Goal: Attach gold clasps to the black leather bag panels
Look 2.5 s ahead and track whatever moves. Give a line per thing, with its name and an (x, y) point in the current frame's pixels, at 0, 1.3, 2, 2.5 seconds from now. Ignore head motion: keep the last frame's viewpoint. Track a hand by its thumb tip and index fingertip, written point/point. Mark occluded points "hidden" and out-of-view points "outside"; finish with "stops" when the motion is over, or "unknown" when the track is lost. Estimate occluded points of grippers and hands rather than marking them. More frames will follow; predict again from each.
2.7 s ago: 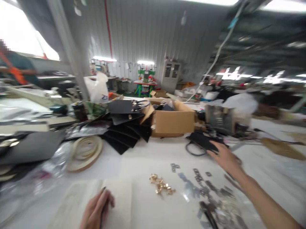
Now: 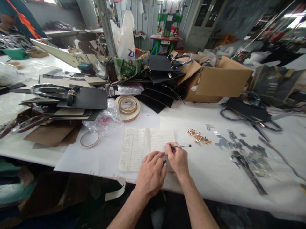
paper notebook: (146, 149) (146, 149) (147, 148) (151, 156)
black pen: (180, 146) (170, 173) (169, 136) (167, 127)
left hand: (166, 165)/(164, 166) (159, 163)/(161, 162) (157, 143)/(151, 128) (165, 139)/(160, 129)
right hand: (167, 144)/(167, 147) (187, 187)/(175, 172) (175, 145)/(171, 141) (172, 136)/(169, 132)

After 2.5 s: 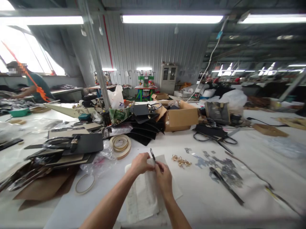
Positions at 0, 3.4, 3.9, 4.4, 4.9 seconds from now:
black leather bag panel with handle: (211, 132) (210, 132) (199, 149) (176, 184) (158, 199)
paper notebook: (145, 190) hidden (98, 128) stops
left hand: (154, 168)/(149, 161) (167, 150)/(166, 149) (169, 163)/(169, 164) unknown
right hand: (157, 164)/(156, 162) (221, 133)/(226, 135) unknown

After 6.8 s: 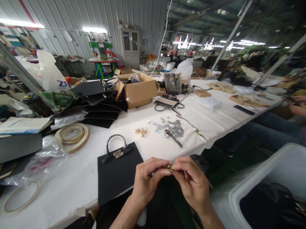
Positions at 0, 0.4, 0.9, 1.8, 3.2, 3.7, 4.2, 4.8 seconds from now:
gold clasp: (169, 167) (171, 171) (172, 170) (148, 164) (120, 153) (119, 154) (118, 154) (122, 152)
left hand: (168, 172)/(170, 165) (169, 176)/(172, 167) (168, 177)/(174, 167) (143, 169)/(145, 163) (124, 164)/(124, 166) (121, 164)/(123, 163) unknown
right hand: (175, 169)/(175, 171) (177, 172)/(175, 169) (177, 169)/(173, 168) (151, 165)/(153, 159) (120, 153)/(119, 154) (120, 155)/(116, 157) (118, 155)/(117, 154) (123, 153)/(122, 153)

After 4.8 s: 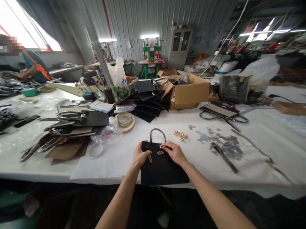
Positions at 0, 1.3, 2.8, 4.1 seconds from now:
black leather bag panel with handle: (163, 165) (163, 165) (167, 169) (166, 170)
left hand: (150, 153)/(147, 143) (153, 154)/(149, 144) (157, 160)/(166, 157) (161, 153)/(161, 150)

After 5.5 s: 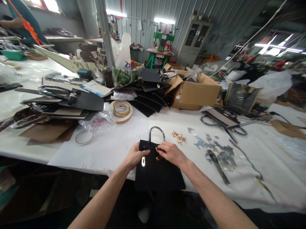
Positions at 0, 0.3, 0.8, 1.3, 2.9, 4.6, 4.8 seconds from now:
black leather bag panel with handle: (159, 168) (159, 167) (160, 168) (160, 169) (157, 169) (181, 159) (179, 165)
left hand: (150, 152)/(149, 147) (151, 151)/(150, 148) (153, 150)/(153, 150) (153, 151)/(152, 150) (150, 152)/(150, 150) (173, 159)/(177, 146) (175, 174)/(183, 159)
right hand: (158, 151)/(157, 151) (158, 150)/(157, 150) (159, 149)/(159, 151) (162, 151)/(160, 152) (163, 153)/(161, 153) (176, 152)/(168, 139) (206, 165)/(181, 153)

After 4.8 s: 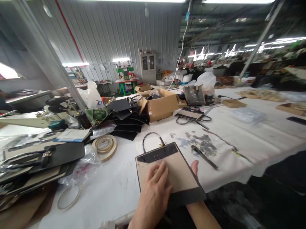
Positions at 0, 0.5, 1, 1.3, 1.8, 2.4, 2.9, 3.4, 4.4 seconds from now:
black leather bag panel with handle: (168, 177) (154, 183) (156, 183) (157, 182) (156, 179) (156, 178) (154, 178) (171, 177) (167, 187)
small metal backing plate: hidden hidden hidden hidden hidden hidden (211, 139) (180, 149) (162, 166)
left hand: (169, 187)/(169, 168) (151, 169)/(150, 164) (151, 166)/(152, 162) (153, 165)/(153, 164) (153, 165)/(151, 163) (152, 165)/(151, 163) (151, 166)/(150, 165) (164, 169)/(164, 166) (166, 174)/(161, 168)
right hand: (186, 165)/(166, 164) (170, 167)/(162, 172) (169, 170)/(169, 164) (171, 170)/(170, 164) (209, 156)/(206, 153) (206, 143)/(204, 140) (209, 139)/(210, 139) (184, 150)/(184, 149) (162, 167)/(162, 167)

